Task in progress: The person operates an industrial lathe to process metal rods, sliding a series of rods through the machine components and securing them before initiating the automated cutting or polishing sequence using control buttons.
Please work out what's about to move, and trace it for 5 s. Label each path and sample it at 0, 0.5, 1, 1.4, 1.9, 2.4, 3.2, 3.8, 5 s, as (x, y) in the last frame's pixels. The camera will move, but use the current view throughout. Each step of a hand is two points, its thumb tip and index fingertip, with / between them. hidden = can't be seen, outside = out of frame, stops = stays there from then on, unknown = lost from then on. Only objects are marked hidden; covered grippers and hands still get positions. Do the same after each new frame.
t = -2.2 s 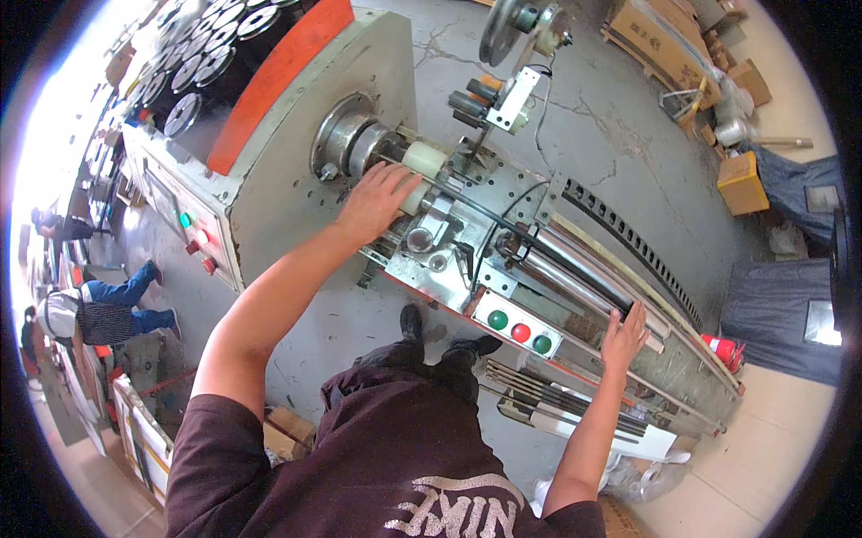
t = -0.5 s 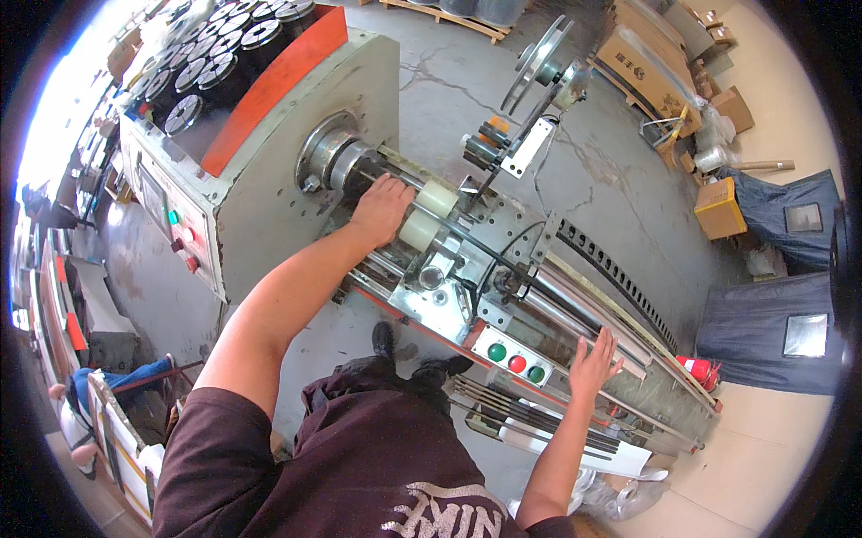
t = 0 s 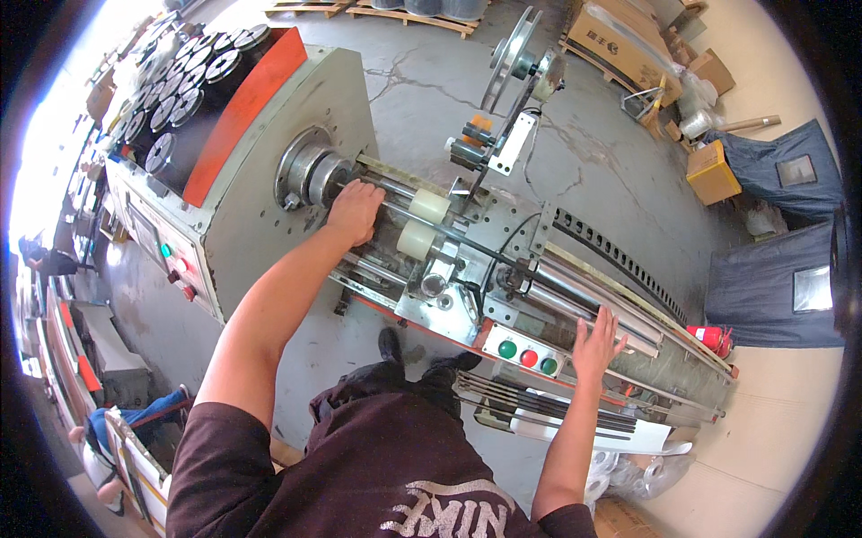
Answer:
long black-wrapped metal rod: (485, 250) (465, 243) (460, 240) (452, 239) (445, 235) (432, 227) (425, 223) (417, 221) (401, 208)
left hand: (370, 227)/(380, 196) (384, 232)/(397, 209) (358, 222)/(370, 192) (375, 233)/(384, 211) (364, 225)/(375, 198) (367, 224)/(374, 202) (355, 216)/(364, 193) (365, 220)/(371, 200) (310, 189)/(312, 173)
right hand: (582, 323)/(605, 308) (561, 314)/(585, 299) (537, 304)/(564, 287) (576, 302)/(551, 276) (510, 285)/(502, 274) (528, 284)/(495, 254) (447, 260)/(477, 239) (447, 256)/(474, 239) (462, 258)/(488, 241)

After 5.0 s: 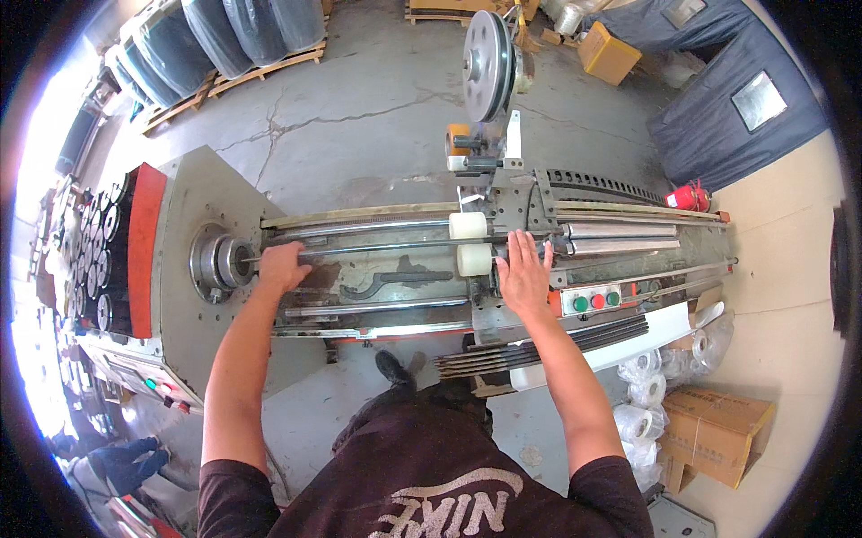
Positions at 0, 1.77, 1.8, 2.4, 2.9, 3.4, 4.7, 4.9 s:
long black-wrapped metal rod: (418, 243) (398, 259) (399, 259) (386, 259) (371, 255) (365, 253) (377, 247) (366, 247)
small clear tape roll: hidden hidden hidden hidden hidden (515, 294) (515, 296) (517, 313)
left hand: (309, 270)/(301, 252) (360, 272)/(351, 249) (366, 271)/(358, 249) (453, 265)/(453, 251) (448, 260)/(451, 243) (448, 267)/(447, 240) (457, 249)/(441, 210) (466, 237)/(445, 215)
right hand: (499, 260)/(513, 234) (465, 208)/(463, 214) (465, 209)/(464, 215) (478, 201)/(472, 206) (502, 267)/(493, 277) (525, 309)/(523, 293) (519, 302)/(521, 292) (520, 315)/(525, 305)

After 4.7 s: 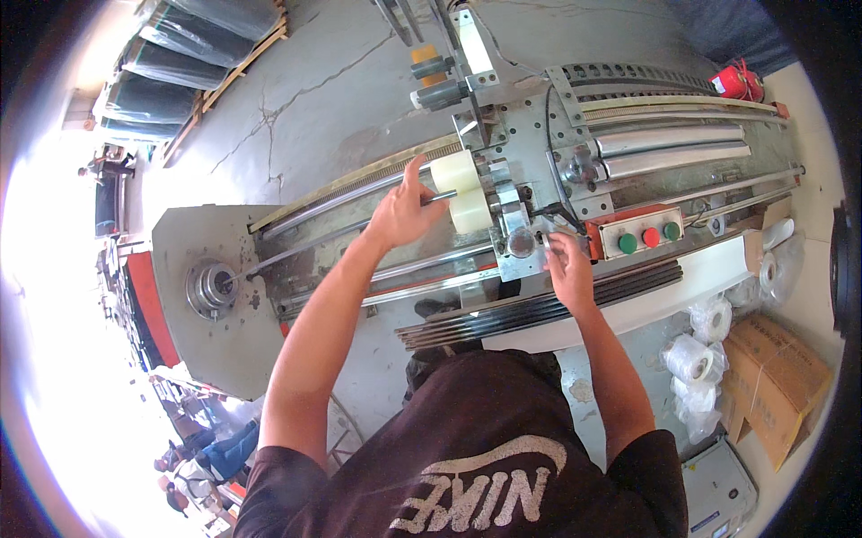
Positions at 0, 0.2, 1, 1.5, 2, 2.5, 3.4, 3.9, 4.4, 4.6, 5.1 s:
long black-wrapped metal rod: (347, 230) (337, 233) (330, 229) (326, 227) (316, 229) (309, 229) (305, 235) (324, 224) (337, 225) (336, 229) (328, 245)
small clear tape roll: (545, 242) (549, 264) (460, 216) (451, 203) (445, 185) (461, 206) (452, 171) (454, 217) (538, 268) (543, 235) hidden
left hand: (444, 207)/(419, 161) (452, 190)/(431, 162) (442, 186)/(431, 190) (442, 185)/(445, 185) (440, 187)/(446, 190) (438, 185)/(427, 180) (438, 188)/(428, 183) (443, 181)/(443, 178) (444, 192)/(438, 188) (444, 198)/(438, 194) (454, 215)/(450, 207)
right hand: (548, 253)/(550, 239) (547, 272)/(554, 256) (456, 218)/(470, 202) (447, 208)/(461, 194) (453, 185)/(454, 178) (476, 189)/(468, 196) (468, 160)/(456, 155) (438, 219)/(438, 225) (534, 277)/(535, 259) (535, 247)/(536, 231) (439, 272)/(432, 257)

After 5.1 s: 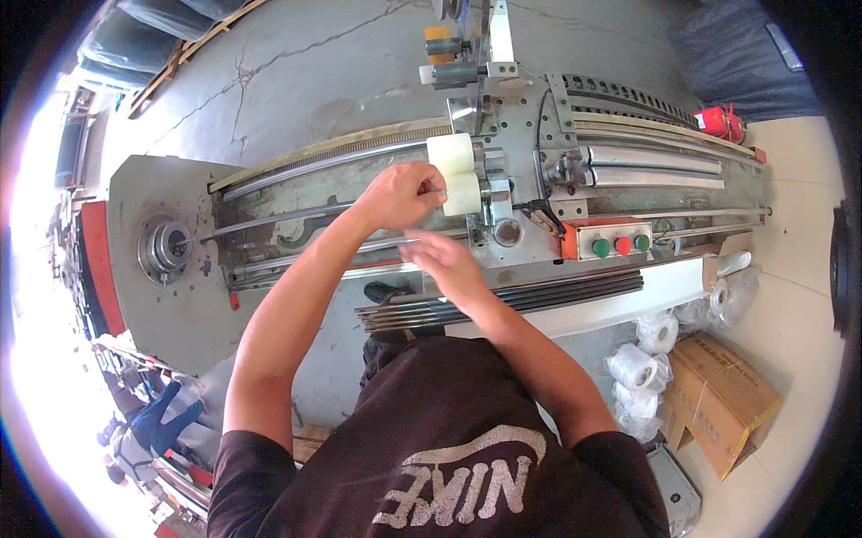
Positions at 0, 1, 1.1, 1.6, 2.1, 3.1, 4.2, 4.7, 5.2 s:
long black-wrapped metal rod: (317, 211) (479, 309) (495, 326) (501, 313) (513, 319) stops
long black-wrapped metal rod: hidden hidden hidden (498, 302) (498, 302) (523, 248) (543, 173) (541, 177) (540, 189)
left hand: (439, 200)/(436, 192) (366, 323)/(364, 313) (401, 337)/(401, 328) (381, 326)/(362, 322) (365, 317)/(368, 319) (347, 274)/(352, 269) (414, 133)/(402, 120) (436, 129)/(435, 130) (401, 176)/(403, 181)
right hand: (417, 256)/(410, 239) (631, 277)/(622, 280) (635, 290)/(628, 298) (612, 289)/(610, 302) (548, 303)/(549, 305) (490, 264)/(490, 249) (497, 185)/(496, 171) (494, 190)/(495, 173) (503, 202)/(501, 186)

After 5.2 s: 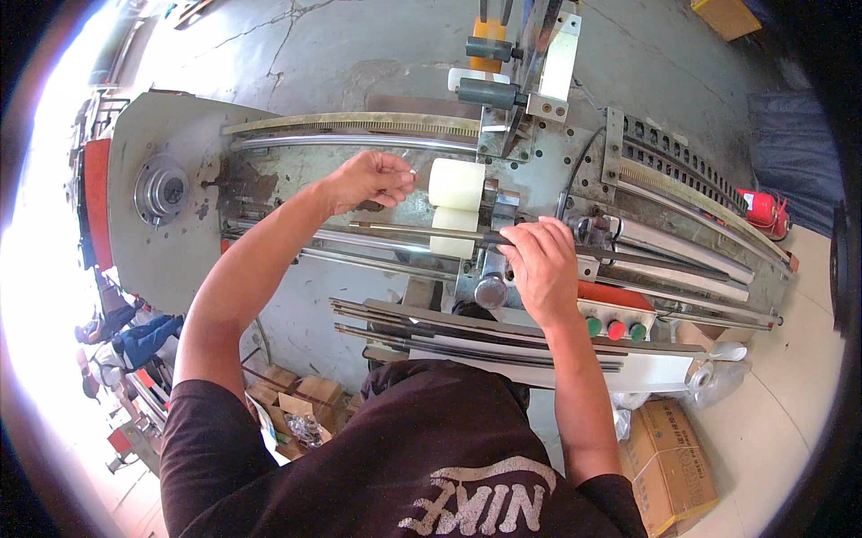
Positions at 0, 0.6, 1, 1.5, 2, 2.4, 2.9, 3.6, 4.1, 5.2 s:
long black-wrapped metal rod: (552, 246) (550, 253) (553, 255) (555, 249) (557, 248) (561, 244) (560, 246) (559, 229) (576, 230) (595, 230)
left hand: (410, 178)/(412, 181) (432, 211)/(433, 211) (432, 216)/(430, 208) (451, 248)/(436, 224) (449, 249)/(449, 228) (447, 241)/(453, 202) (440, 235)/(446, 190) (410, 218)/(399, 208) (457, 262)/(469, 207) (458, 246)/(471, 196)
right hand: (505, 248)/(508, 232) (501, 257)/(506, 239) (501, 259)/(505, 243) (502, 251)/(506, 236) (505, 248)/(509, 231) (506, 246)/(509, 231) (504, 247)/(513, 227) (519, 233)/(529, 213) (534, 228)/(535, 217) (504, 348)/(509, 326)

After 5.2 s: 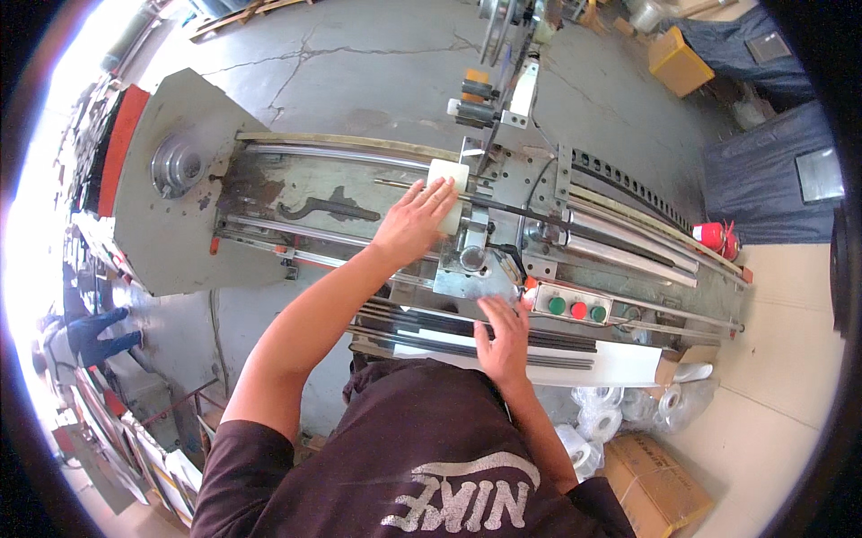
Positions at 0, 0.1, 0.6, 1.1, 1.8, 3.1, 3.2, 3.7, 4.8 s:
long black-wrapped metal rod: (550, 221) (546, 220) (531, 218) (416, 186) (378, 175) (362, 175) (364, 174) (350, 176) (327, 173)
left hand: (440, 236)/(454, 192) (439, 236)/(453, 192) (439, 235)/(452, 190) (313, 209)/(323, 165) (260, 194)/(266, 160) (252, 180)/(254, 157) (254, 181)/(257, 158) (249, 189)/(253, 163) (256, 188)/(263, 157)
right hand: (480, 324)/(484, 302) (467, 331)/(469, 308) (455, 332)/(458, 311) (350, 299)/(352, 278) (483, 208)/(516, 191) (486, 223)/(514, 199) (486, 225)/(513, 200) (470, 221)/(498, 199) (406, 209)/(431, 182)

